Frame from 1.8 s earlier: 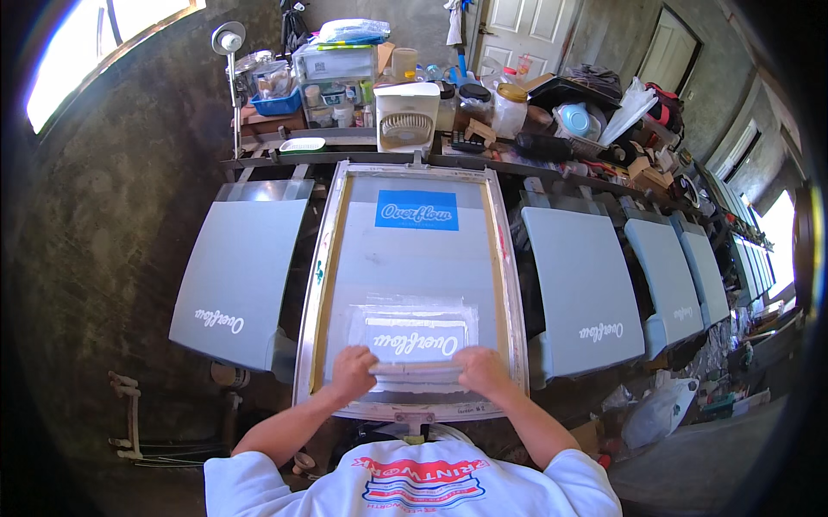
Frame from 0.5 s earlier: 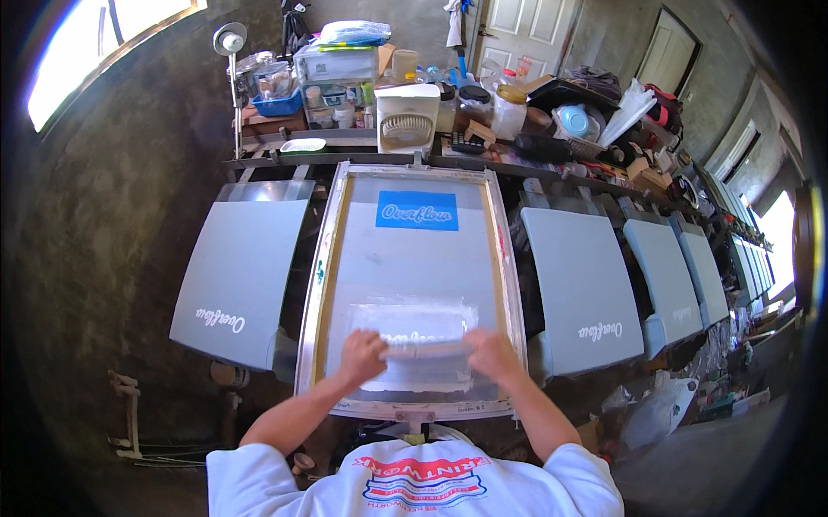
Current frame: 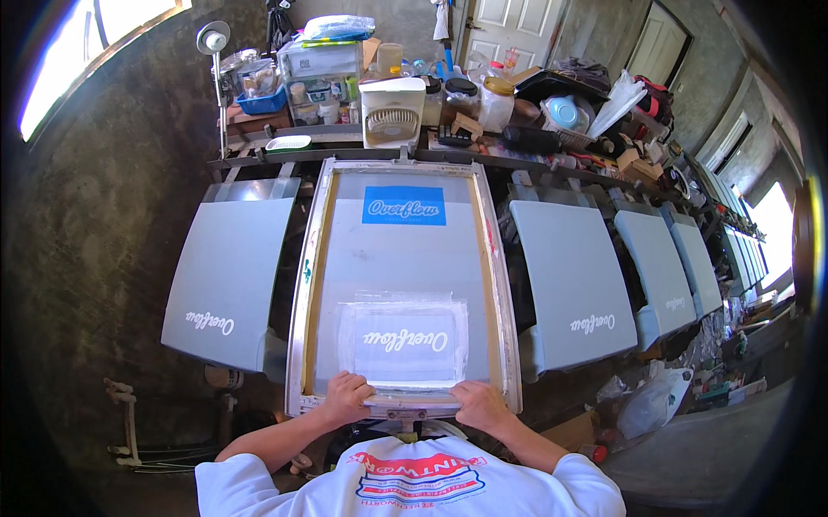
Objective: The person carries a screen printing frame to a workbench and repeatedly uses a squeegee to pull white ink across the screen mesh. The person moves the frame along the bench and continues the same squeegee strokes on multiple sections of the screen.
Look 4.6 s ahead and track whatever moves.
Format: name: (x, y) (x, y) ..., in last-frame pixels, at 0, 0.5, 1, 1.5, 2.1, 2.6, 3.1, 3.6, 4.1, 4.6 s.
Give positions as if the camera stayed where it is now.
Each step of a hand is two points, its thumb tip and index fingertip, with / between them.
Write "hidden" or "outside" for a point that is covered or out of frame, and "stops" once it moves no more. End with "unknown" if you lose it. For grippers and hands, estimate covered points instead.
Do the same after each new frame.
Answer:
wooden-handled squeegee: (411, 401) (406, 316) (410, 379) (390, 368) (409, 381) (409, 345) (409, 377) (410, 400) stops
left hand: (367, 397)/(370, 390) (363, 322)/(368, 316) (364, 378)/(367, 371) (349, 371)/(351, 363) (364, 381)/(369, 371) (364, 357)/(369, 348) (364, 382)/(369, 372) (358, 410)/(370, 397) (296, 357)/(297, 367) (296, 354)/(300, 372)
right hand: (461, 401)/(454, 390) (451, 322)/(444, 311) (460, 374)/(448, 363) (438, 374)/(432, 362) (459, 383)/(450, 369) (453, 350)/(446, 337) (455, 380)/(448, 368) (458, 406)/(449, 390) (514, 366)/(518, 354) (524, 359)/(525, 351)

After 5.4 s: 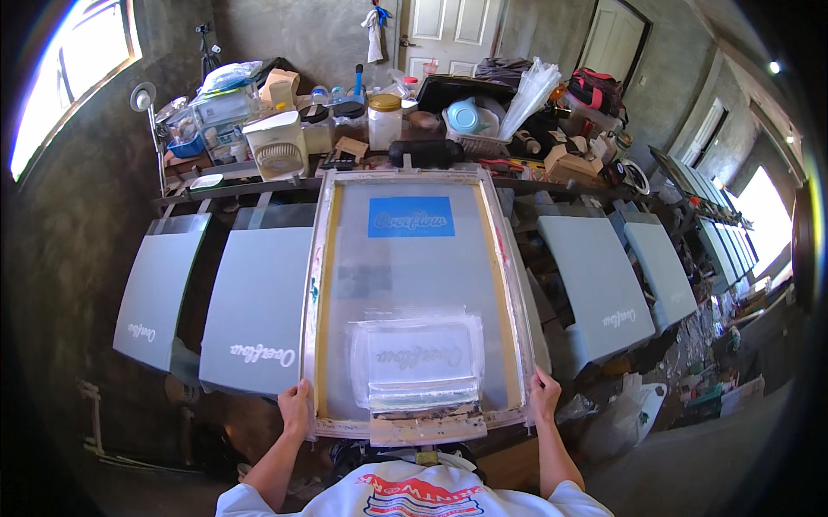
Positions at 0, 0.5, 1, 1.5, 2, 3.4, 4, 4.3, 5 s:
screen printing frame: (414, 293) (458, 301) (459, 298) stops
wooden-handled squeegee: (427, 425) (476, 416) (477, 412) (472, 413) (481, 411) (472, 346) (475, 382) (464, 336) (483, 326)
left hand: (304, 381)/(310, 392) (356, 387)/(357, 400) (362, 382)/(358, 396) (359, 381)/(358, 396) (413, 415)/(415, 394) (433, 359)/(439, 351) (435, 389)/(440, 382) (424, 349)/(429, 342) (447, 339)/(451, 332)
right hand: (534, 376)/(537, 366) (565, 365)/(566, 357) (564, 364)/(564, 355) (561, 365)/(560, 356) (521, 413)/(516, 397) (507, 348)/(507, 343) (513, 374)/(510, 368) (501, 339)/(499, 334) (520, 327)/(512, 321)

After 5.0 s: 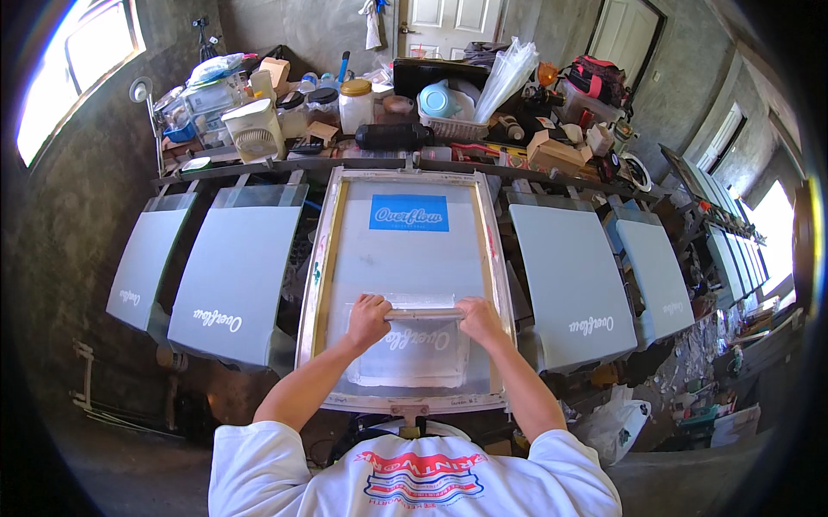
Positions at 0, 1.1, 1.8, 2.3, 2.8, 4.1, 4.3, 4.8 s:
screen printing frame: (408, 282) (408, 282) (408, 282) (408, 282) (412, 282) (554, 279) (567, 289) (570, 284)
wooden-handled squeegee: (423, 314) (410, 357) (409, 377) (410, 401) (412, 398) (556, 398) (573, 396) (577, 386)
left hand: (385, 324)/(387, 316) (366, 359)/(370, 352) (368, 388)/(374, 374) (356, 409)/(369, 394) (302, 355)/(305, 365) (447, 363)/(449, 372) (477, 373)/(477, 382) (487, 365)/(485, 375)
right hand: (465, 320)/(457, 313) (456, 359)/(450, 351) (453, 381)/(445, 368) (458, 408)/(448, 391) (518, 364)/(518, 364) (626, 358)/(622, 361) (635, 356)/(631, 360) (635, 347)/(631, 351)

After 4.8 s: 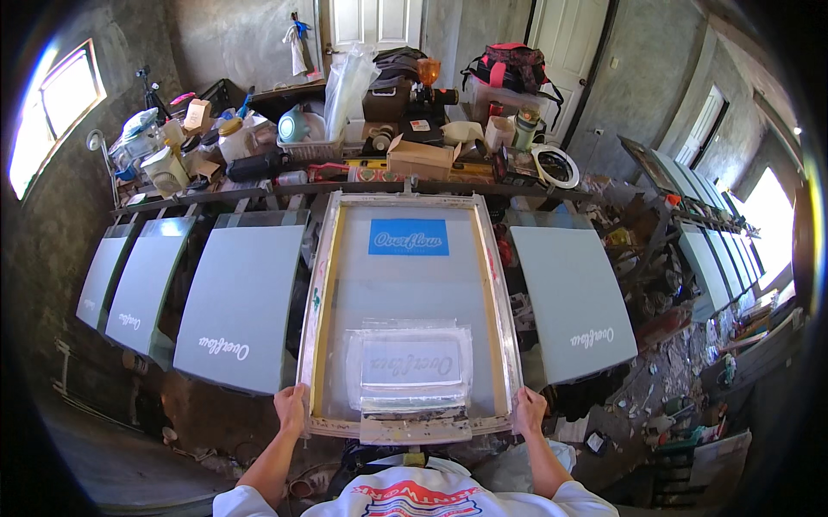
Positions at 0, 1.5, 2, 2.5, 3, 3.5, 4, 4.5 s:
wooden-handled squeegee: (415, 428) (419, 423) (420, 404) (416, 344) (418, 349) (414, 354) (402, 346) (427, 341)
left hand: (301, 384)/(305, 394) (346, 419)/(352, 398) (378, 419)/(386, 403) (375, 351)/(379, 343) (378, 358)/(380, 349) (377, 360)/(380, 352) (362, 355)/(365, 347) (388, 356)/(392, 347)
right hand: (523, 389)/(521, 392) (461, 434)/(453, 418) (462, 402)/(456, 394) (457, 348)/(455, 343) (460, 354)/(452, 347) (453, 356)/(451, 350) (441, 346)/(434, 336) (464, 338)/(460, 335)

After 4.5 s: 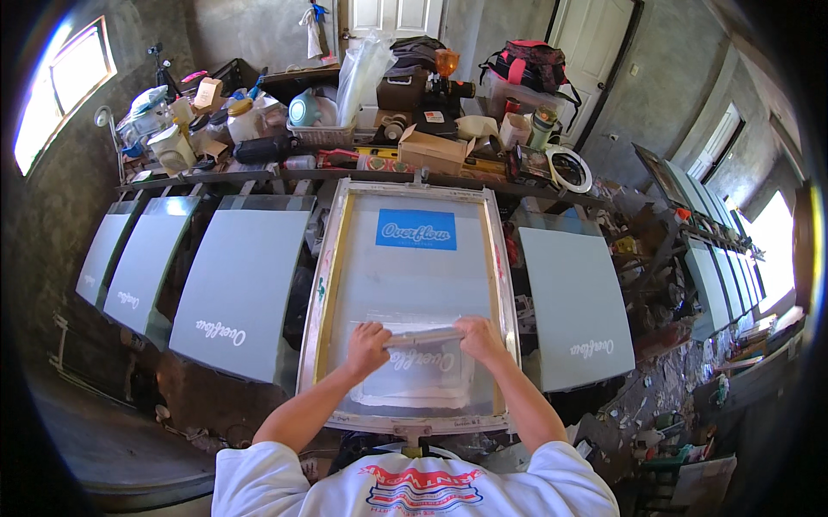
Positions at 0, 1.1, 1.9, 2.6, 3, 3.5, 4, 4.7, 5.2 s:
screen printing frame: (413, 300) (413, 300) (413, 300) (416, 301) (417, 301) (423, 299) (494, 286) (574, 270) (583, 259)
wooden-handled squeegee: (423, 337) (411, 392) (413, 399) (416, 422) (417, 420) (420, 432) (453, 430) (535, 398) (552, 388)
left hand: (382, 350)/(387, 341) (369, 394)/(373, 384) (371, 409)/(381, 393) (309, 387)/(300, 371) (308, 371)/(306, 379) (301, 381)/(306, 393) (338, 350)/(337, 364) (431, 325)/(429, 337) (455, 315)/(456, 325)
right hand: (462, 338)/(458, 334) (456, 394)/(451, 385) (457, 402)/(452, 393) (512, 396)/(521, 377) (523, 384)/(521, 381) (532, 390)/(531, 388) (568, 413)/(571, 406) (628, 386)/(631, 379) (636, 376)/(638, 370)

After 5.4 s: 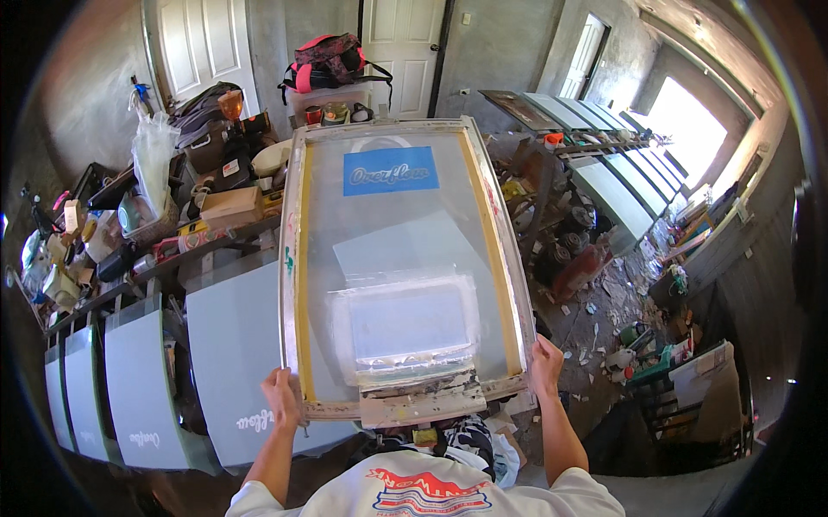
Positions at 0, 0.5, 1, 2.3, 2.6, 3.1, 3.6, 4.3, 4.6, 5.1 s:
screen printing frame: (401, 257) (404, 246) (431, 275) (425, 298) stops
wooden-handled squeegee: (422, 401) (446, 378) (495, 383) (474, 396) (471, 397) (471, 397) (477, 395) (442, 330) (464, 371) (473, 384)
left hand: (285, 370)/(293, 376) (306, 371)/(314, 381) (371, 410)/(378, 423) (364, 412)/(365, 419) (362, 409)/(362, 417) (361, 408)/(356, 416) (445, 431)/(447, 405) (410, 352)/(411, 344) (432, 391)/(432, 383) (442, 404)/(442, 393)
right hand: (534, 345)/(535, 336) (536, 310)/(537, 302) (547, 307)/(546, 302) (536, 327)/(533, 322) (535, 328)/(532, 323) (531, 327)/(530, 323) (514, 384)/(501, 374) (473, 318)/(467, 314) (493, 355)/(488, 352) (505, 367)/(495, 362)

